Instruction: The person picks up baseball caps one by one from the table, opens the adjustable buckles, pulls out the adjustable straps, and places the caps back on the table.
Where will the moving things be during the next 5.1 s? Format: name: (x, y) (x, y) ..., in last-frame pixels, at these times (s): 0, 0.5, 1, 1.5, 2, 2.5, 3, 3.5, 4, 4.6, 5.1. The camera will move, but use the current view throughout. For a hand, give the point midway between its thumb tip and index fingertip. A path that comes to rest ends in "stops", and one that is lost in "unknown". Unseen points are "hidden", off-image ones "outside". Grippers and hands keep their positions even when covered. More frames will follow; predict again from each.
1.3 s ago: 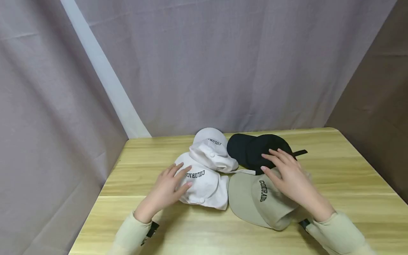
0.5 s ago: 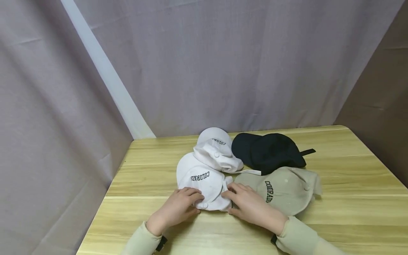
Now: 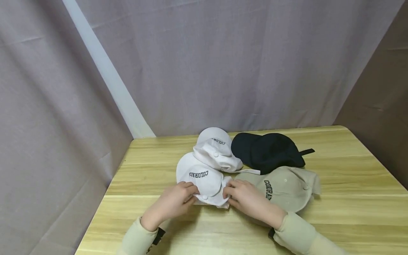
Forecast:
white COLORADO baseball cap: (205, 182) (201, 177) (201, 171) (199, 171) (199, 164) (199, 156) (198, 157) (195, 161) (197, 161) (198, 161) (200, 158)
left hand: (204, 195) (199, 163) (196, 156) (194, 156) (191, 148) (209, 177) (212, 181) (209, 184) (207, 184) (205, 182) (201, 182)
right hand: (233, 197) (231, 167) (239, 170) (231, 168) (227, 172) (226, 166) (225, 172) (221, 177) (224, 170) (222, 174) (222, 174)

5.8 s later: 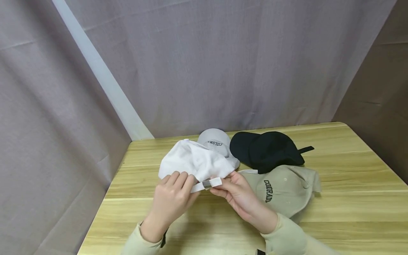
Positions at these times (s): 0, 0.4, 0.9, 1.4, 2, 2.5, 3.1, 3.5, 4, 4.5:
white COLORADO baseball cap: (196, 161) (195, 162) (194, 165) (205, 159) (212, 194) (222, 213) (222, 213) (221, 213) (212, 214) (182, 199)
left hand: (199, 182) (202, 184) (191, 187) (173, 182) (195, 218) outside (216, 251) (223, 237) (214, 247) (189, 222)
right hand: (221, 175) (220, 175) (220, 178) (234, 167) (244, 202) (264, 238) (265, 218) (244, 218) (232, 224) (199, 200)

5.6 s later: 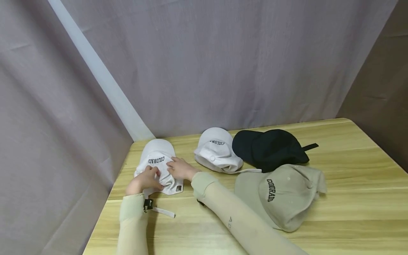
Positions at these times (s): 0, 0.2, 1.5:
left hand: (169, 182) (169, 182) (182, 170)
right hand: (175, 165) (175, 165) (191, 170)

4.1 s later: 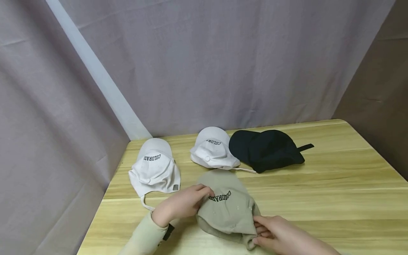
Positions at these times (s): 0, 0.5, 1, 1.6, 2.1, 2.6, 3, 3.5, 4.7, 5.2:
khaki COLORADO baseball cap: (227, 207) (226, 207) (228, 208) (228, 209) (226, 204) (223, 175) (219, 168) (223, 154) (217, 147) (216, 148)
left hand: (214, 197) (220, 236) (233, 241) (233, 239) (238, 227) (232, 192) (227, 184) (226, 165) (223, 161) (225, 164)
right hand: (257, 230) (261, 232) (256, 234) (256, 242) (257, 232) (248, 192) (244, 186) (254, 164) (243, 163) (241, 165)

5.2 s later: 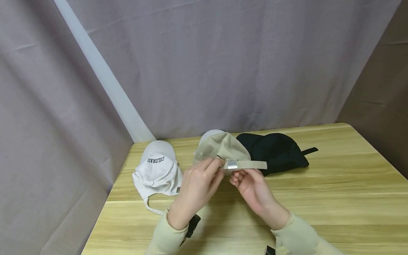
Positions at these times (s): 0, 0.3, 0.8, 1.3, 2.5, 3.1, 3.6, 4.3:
khaki COLORADO baseball cap: (222, 150) (222, 149) (218, 155) (216, 156) (216, 159) (215, 159) (217, 155) (216, 155)
left hand: (230, 167) (228, 167) (228, 182) (226, 182) (223, 185) (219, 185) (227, 179) (224, 176)
right hand: (246, 167) (245, 167) (235, 176) (235, 179) (234, 181) (233, 180) (235, 176) (238, 171)

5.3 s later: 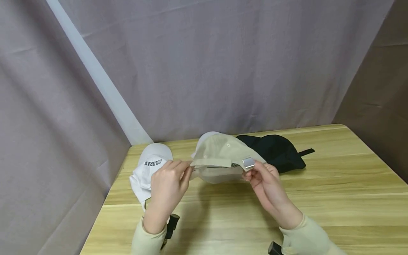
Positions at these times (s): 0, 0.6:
right hand: (255, 166) (243, 170)

